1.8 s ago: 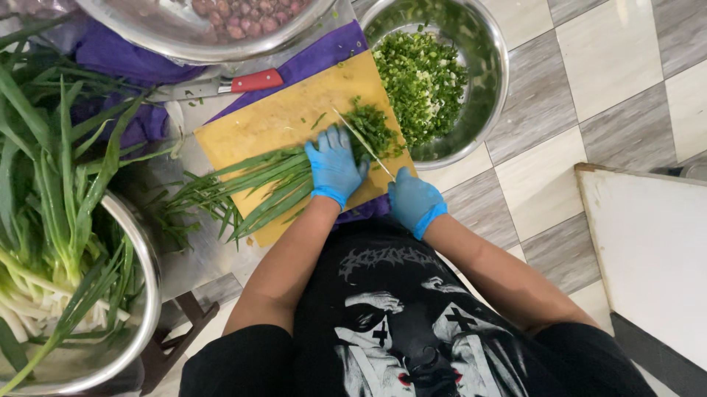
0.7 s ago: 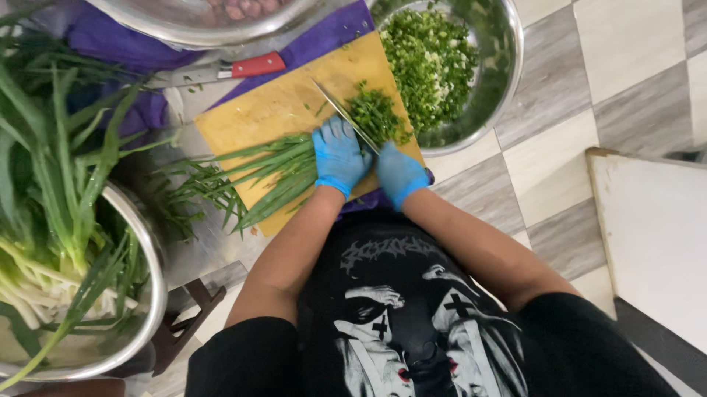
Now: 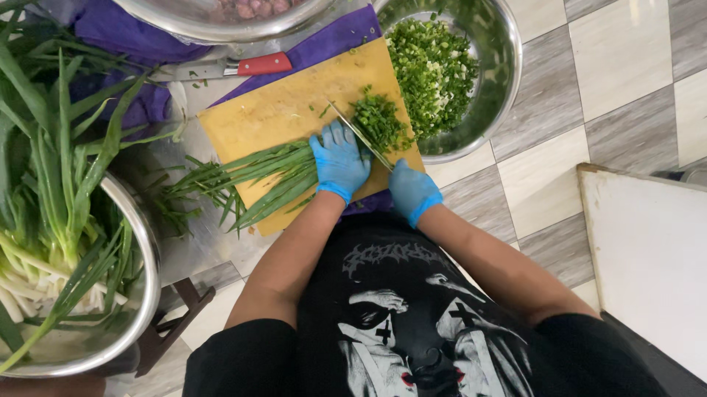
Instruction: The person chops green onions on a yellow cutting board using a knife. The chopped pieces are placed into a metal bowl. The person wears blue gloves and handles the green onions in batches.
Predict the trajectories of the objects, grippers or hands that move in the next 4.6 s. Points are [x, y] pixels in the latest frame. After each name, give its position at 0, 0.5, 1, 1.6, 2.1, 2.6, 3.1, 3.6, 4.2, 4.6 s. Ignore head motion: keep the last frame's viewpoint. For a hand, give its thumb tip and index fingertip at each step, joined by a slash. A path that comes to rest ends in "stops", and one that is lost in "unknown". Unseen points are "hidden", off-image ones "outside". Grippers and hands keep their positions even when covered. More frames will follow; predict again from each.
chopping knife: [365, 140] [364, 129] [369, 146] [345, 113] [364, 149] [362, 141] [413, 91] [420, 205] [434, 160] [433, 171]
bunch of green onion leaves: [285, 171] [280, 167] [284, 173] [285, 173] [285, 174] [282, 174] [288, 166] [299, 161] [295, 154] [301, 157]
left hand: [368, 153]/[342, 125] [364, 150]/[340, 119] [365, 152]/[339, 123] [363, 155]/[341, 123] [366, 154]/[340, 131] [361, 154]/[340, 127] [362, 151]/[340, 121] [334, 150]/[310, 108] [367, 155]/[365, 142] [337, 138]/[337, 133]
right hand: [392, 176]/[401, 173] [387, 163]/[398, 163] [397, 188]/[410, 186] [371, 150]/[384, 147] [393, 184]/[405, 183] [389, 175]/[401, 171] [425, 132]/[436, 139] [443, 228]/[452, 232] [456, 192]/[465, 196] [453, 201]/[464, 208]

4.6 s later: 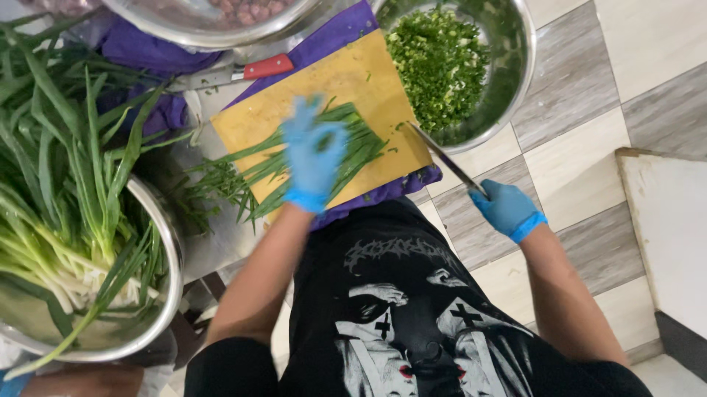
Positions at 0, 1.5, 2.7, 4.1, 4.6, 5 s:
chopping knife: [449, 162] [421, 166] [410, 122] stops
bunch of green onion leaves: [309, 154] [303, 132] [323, 138] [324, 140] [329, 138] [322, 143]
left hand: [343, 134]/[343, 128] [319, 115]/[312, 101] [394, 144]/[375, 83] [372, 132]/[363, 123] [373, 165]/[370, 159] [398, 136]/[374, 86]
right hand: [471, 192]/[484, 199] [437, 199]/[449, 201] [423, 162]/[436, 164] [422, 164]/[434, 164] [424, 160]/[436, 163] [419, 165]/[432, 161]

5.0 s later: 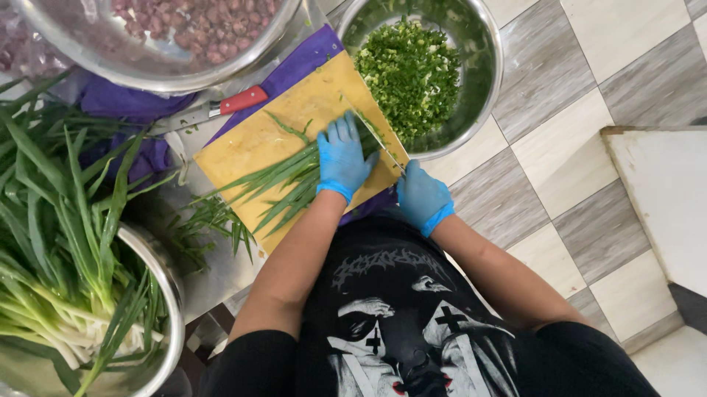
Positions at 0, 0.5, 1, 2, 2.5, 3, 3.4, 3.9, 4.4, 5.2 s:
chopping knife: [380, 141] [377, 138] [381, 133] [357, 103] [378, 134] [368, 109] [380, 136] [369, 120] [351, 113] [353, 112]
left hand: [376, 153]/[346, 111] [371, 153]/[354, 124] [374, 153]/[359, 119] [373, 151]/[362, 121] [374, 150]/[359, 121] [375, 147]/[359, 116] [373, 148]/[358, 120] [372, 147]/[359, 124] stops
right hand: [399, 179]/[411, 173] [404, 183]/[415, 176] [409, 173]/[421, 170] [386, 140]/[394, 134] [403, 172]/[415, 169] [391, 144]/[403, 138] [405, 173]/[417, 170] [391, 157]/[405, 152] [379, 151]/[392, 147] [373, 146]/[387, 144]

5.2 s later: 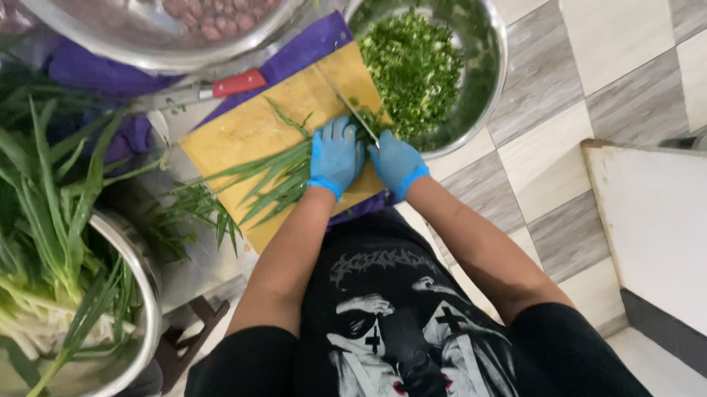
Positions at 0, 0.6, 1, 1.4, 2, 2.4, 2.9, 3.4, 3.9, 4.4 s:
chopping knife: [351, 109] [372, 144] [359, 129] [364, 136] [360, 132] [345, 116] [341, 116] [351, 130] [359, 145] [353, 144]
left hand: [362, 145]/[354, 125] [362, 144]/[350, 121] [359, 148]/[352, 126] [359, 145]/[350, 125] [355, 143]/[348, 128] [353, 142]/[349, 127] [351, 142]/[347, 128] [350, 143]/[346, 129] [346, 143]/[340, 127] [343, 144]/[333, 129]
right hand: [368, 147]/[383, 145] [395, 188]/[410, 184] [382, 164]/[391, 163] [387, 178]/[401, 175] [385, 175]/[399, 172] [369, 154]/[382, 151] [367, 154]/[379, 150] [375, 167]/[386, 165] [382, 182]/[396, 179] [378, 181]/[392, 177]

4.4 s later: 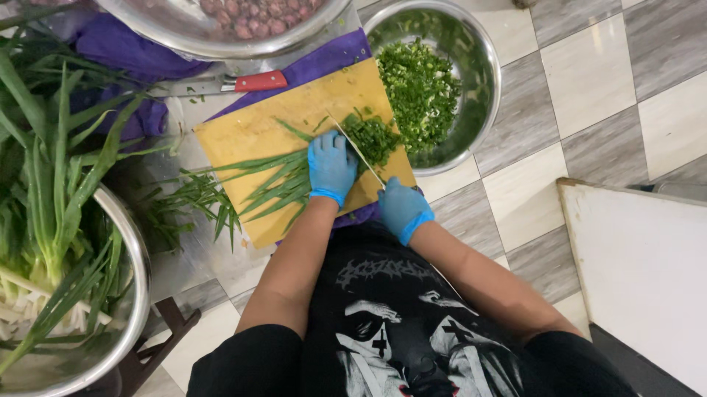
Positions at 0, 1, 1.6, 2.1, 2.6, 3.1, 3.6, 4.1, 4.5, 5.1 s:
chopping knife: [360, 154] [339, 137] [347, 154] [340, 152] [335, 149] [340, 155] [340, 146] [392, 131] [353, 157] [339, 148]
left hand: [351, 154]/[344, 138] [342, 156]/[338, 143] [338, 153]/[334, 141] [337, 152]/[329, 140] [339, 159]/[327, 145] [334, 158]/[328, 144] [333, 155]/[327, 147] [333, 154]/[326, 146] [331, 155]/[325, 146] [331, 159]/[327, 147]
right hand: [381, 192]/[394, 190] [358, 174]/[370, 169] [367, 184]/[379, 184] [363, 187]/[373, 187] [359, 188]/[368, 186] [361, 196]/[368, 197] [360, 180]/[371, 179] [397, 167]/[408, 172] [373, 192]/[384, 191] [360, 189]/[371, 187]

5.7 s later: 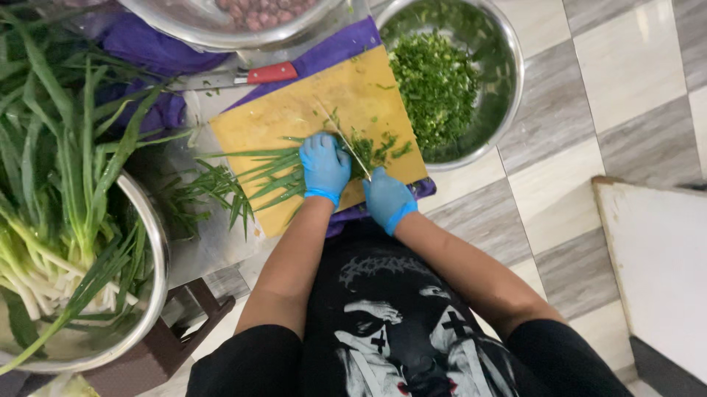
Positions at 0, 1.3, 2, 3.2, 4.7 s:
chopping knife: [347, 143] [348, 153] [333, 137] [391, 161] [353, 169]
bunch of green onion leaves: [293, 169] [291, 171] [292, 170] [292, 168] [247, 148]
left hand: [341, 149]/[332, 137] [338, 155]/[330, 142] [340, 152]/[331, 140] [342, 189]/[325, 139] [281, 137]/[274, 117]
right hand: [365, 180]/[377, 179] [362, 186]/[374, 183] [363, 180]/[367, 178] [403, 201]/[414, 199] [376, 198]/[384, 202]

